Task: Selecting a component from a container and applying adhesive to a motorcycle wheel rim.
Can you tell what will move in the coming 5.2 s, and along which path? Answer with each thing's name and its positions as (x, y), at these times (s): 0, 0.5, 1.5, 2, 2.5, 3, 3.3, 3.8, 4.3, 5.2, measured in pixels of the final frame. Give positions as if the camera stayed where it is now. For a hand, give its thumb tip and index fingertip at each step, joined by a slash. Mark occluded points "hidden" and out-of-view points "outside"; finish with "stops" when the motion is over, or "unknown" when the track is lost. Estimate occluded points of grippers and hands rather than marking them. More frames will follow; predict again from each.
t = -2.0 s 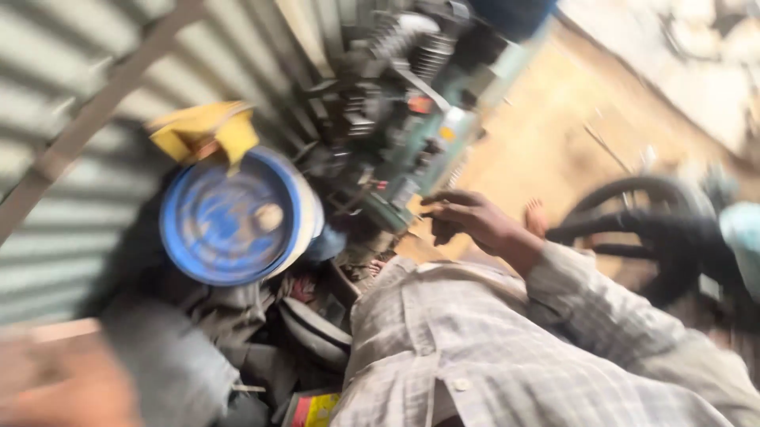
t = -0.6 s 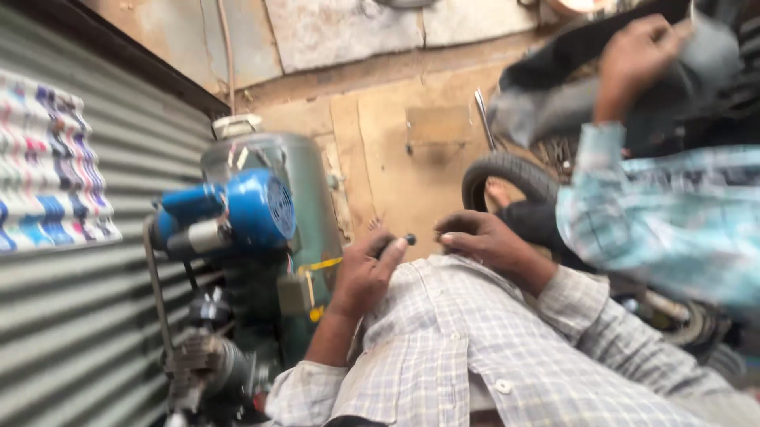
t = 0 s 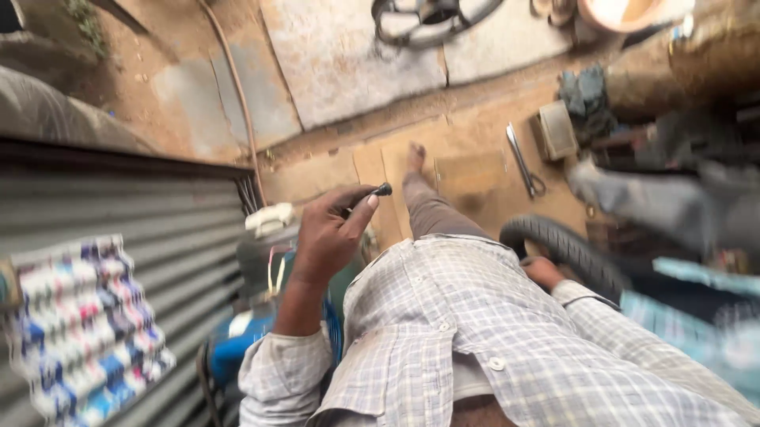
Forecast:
black rubber valve stem: (380, 191) (349, 78) (414, 61) (434, 56) (460, 17) (455, 35) (456, 36) (463, 33) stops
left hand: (371, 201)/(371, 190) (350, 78)/(348, 82) (436, 57)/(423, 69) (432, 48)/(420, 61) (455, 15)/(452, 26) (453, 33)/(451, 44) (449, 34)/(449, 41) (455, 27)/(455, 37) (464, 24)/(461, 39) (464, 23)/(462, 39)
right hand: (515, 267)/(518, 264) (468, 81)/(471, 82) (523, 59)/(519, 69) (489, 69)/(487, 70) (466, 9)/(461, 26) (458, 36)/(456, 41) (458, 41)/(460, 33) (464, 38)/(465, 30) stops

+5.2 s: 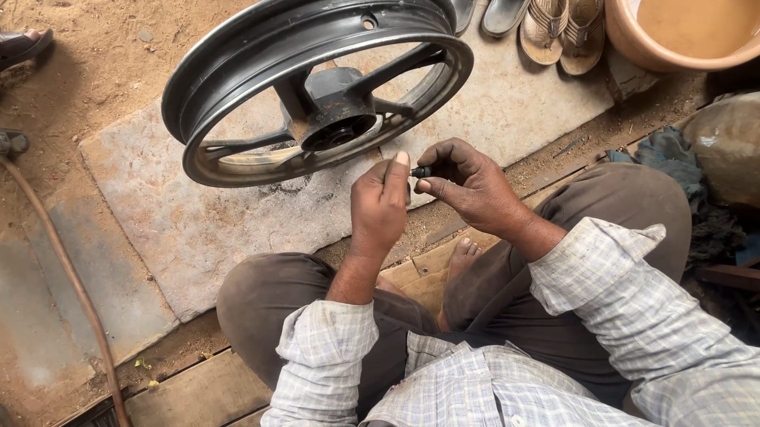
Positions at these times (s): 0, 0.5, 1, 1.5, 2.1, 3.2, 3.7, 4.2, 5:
red and white adhesive tube: hidden hidden hidden hidden hidden (618, 287) (632, 134) (360, 171) (361, 176)
left hand: (402, 157)/(407, 187) (405, 159)/(408, 186) (400, 153)/(413, 198) (408, 161)/(414, 186) (432, 188)/(427, 201) (429, 191)/(422, 200) (468, 167)/(470, 155) (356, 172)/(365, 162) (328, 177)/(363, 178)
right hand: (426, 183)/(424, 163) (425, 186)/(423, 166) (436, 175)/(426, 161) (744, 147)/(735, 163) (590, 347)/(598, 352) (620, 301)/(635, 300) (634, 167)/(648, 126) (430, 139)/(420, 122) (364, 176)/(361, 153)

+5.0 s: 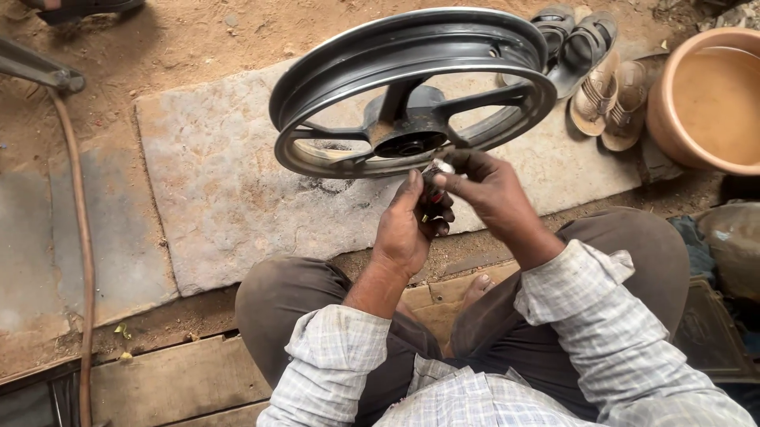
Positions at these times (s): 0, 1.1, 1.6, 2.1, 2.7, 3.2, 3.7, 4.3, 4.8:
red and white adhesive tube: (438, 178) (511, 179) (470, 161) (481, 154) (480, 192) (429, 200) (423, 202) (445, 203) (465, 187)
left hand: (409, 171)/(438, 181) (498, 176)/(488, 172) (435, 181)/(447, 156) (444, 172)/(438, 171) (478, 187)/(463, 186) (420, 186)/(412, 201) (405, 189)/(400, 195) (423, 181)/(428, 207) (379, 167)/(405, 179)
right hand: (443, 178)/(441, 158) (509, 188)/(499, 181) (629, 183)/(632, 157) outside (476, 205)/(469, 188) (433, 209)/(429, 194) (431, 212)/(424, 196) (449, 213)/(442, 195) (464, 205)/(452, 189)

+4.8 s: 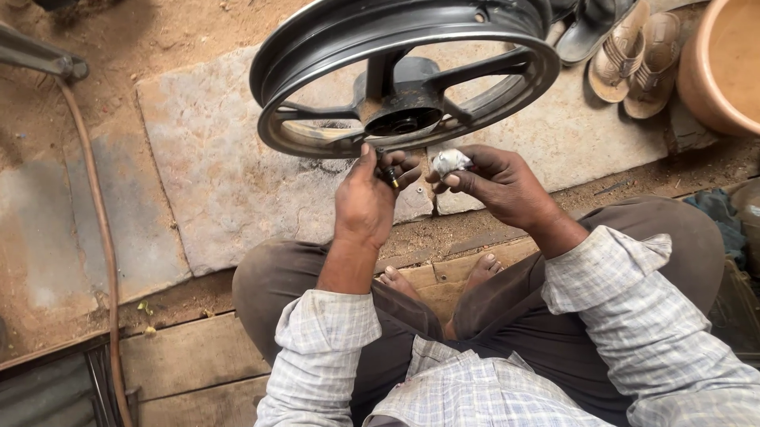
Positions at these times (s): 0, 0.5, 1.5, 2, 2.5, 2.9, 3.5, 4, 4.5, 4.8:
black rubber valve stem: (389, 177) (396, 158) (429, 166) (415, 157) (422, 162) (432, 165) (439, 167) (439, 169) stops
red and white adhesive tube: (451, 163) (426, 176) (456, 159) (480, 133) (473, 140) (468, 146) (470, 147) stops
left hand: (362, 145)/(389, 157) (378, 153)/(404, 147) (428, 170)/(436, 153) (422, 169)/(415, 148) (419, 166)/(417, 156) (427, 168)/(422, 160) (432, 171)/(427, 162) (432, 172)/(427, 164) stops
right hand: (450, 182)/(439, 166) (426, 188)/(421, 174) (462, 168)/(451, 157) (482, 146)/(475, 138) (475, 148)/(468, 137) (471, 155)/(464, 145) (472, 157)/(468, 145) (470, 158)/(468, 150) (470, 163)/(471, 155) (470, 161)/(471, 157)

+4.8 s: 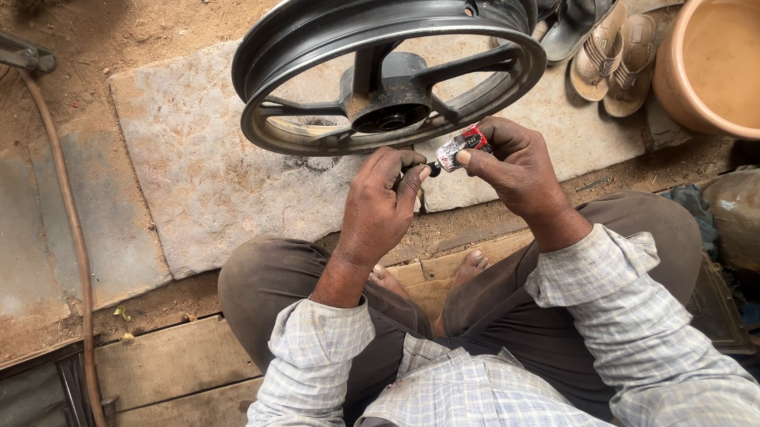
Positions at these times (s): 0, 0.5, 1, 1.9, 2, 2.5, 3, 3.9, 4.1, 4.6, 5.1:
red and white adhesive tube: (462, 147) (463, 148) (464, 148) (463, 148) (464, 149) (473, 134) (490, 114) (465, 139) stops
right hand: (461, 156)/(462, 152) (461, 158)/(462, 152) (463, 155)/(464, 151) (463, 157)/(463, 152) (463, 157)/(463, 153) (474, 141)/(469, 134) (499, 114)/(481, 116) (468, 143)/(459, 142) stops

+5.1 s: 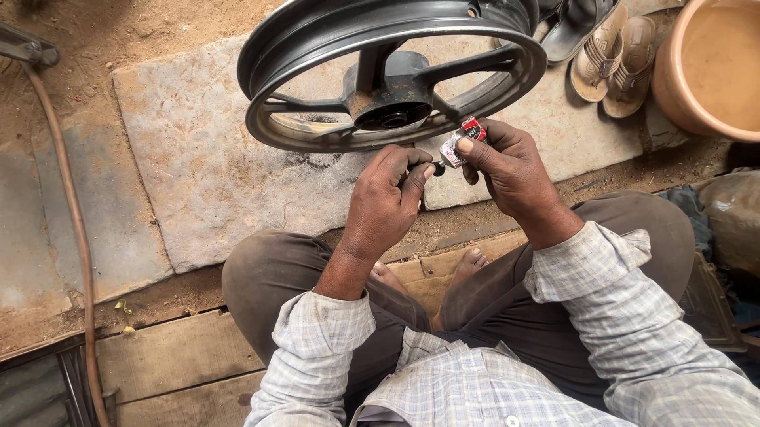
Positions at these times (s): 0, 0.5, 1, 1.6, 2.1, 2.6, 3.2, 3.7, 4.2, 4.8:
black rubber valve stem: (437, 168) (436, 170) (436, 171) (436, 170) (423, 172) (447, 200) (440, 189) (427, 175) (430, 180) (435, 187)
red and white adhesive tube: (462, 141) (462, 143) (460, 142) (467, 136) (464, 129) (455, 167) (451, 159) (443, 146) (484, 148) (444, 150)
red-handled pliers: hidden hidden hidden hidden hidden hidden hidden outside (750, 415) (572, 186)
left hand: (433, 170)/(427, 162) (432, 170)/(427, 162) (432, 170)/(427, 164) (432, 170)/(427, 164) (420, 163)/(414, 167) (452, 183)/(450, 170) (448, 171)/(444, 166) (438, 158)/(436, 151) (483, 166)/(471, 157) (439, 168)/(443, 152)
right hand: (465, 143)/(458, 144) (464, 143)/(456, 143) (462, 144)/(456, 145) (468, 137)/(462, 138) (468, 134)/(464, 123) (483, 186)/(478, 163) (602, 389)/(605, 387) (611, 371)/(621, 371) outside (560, 208)/(580, 194)

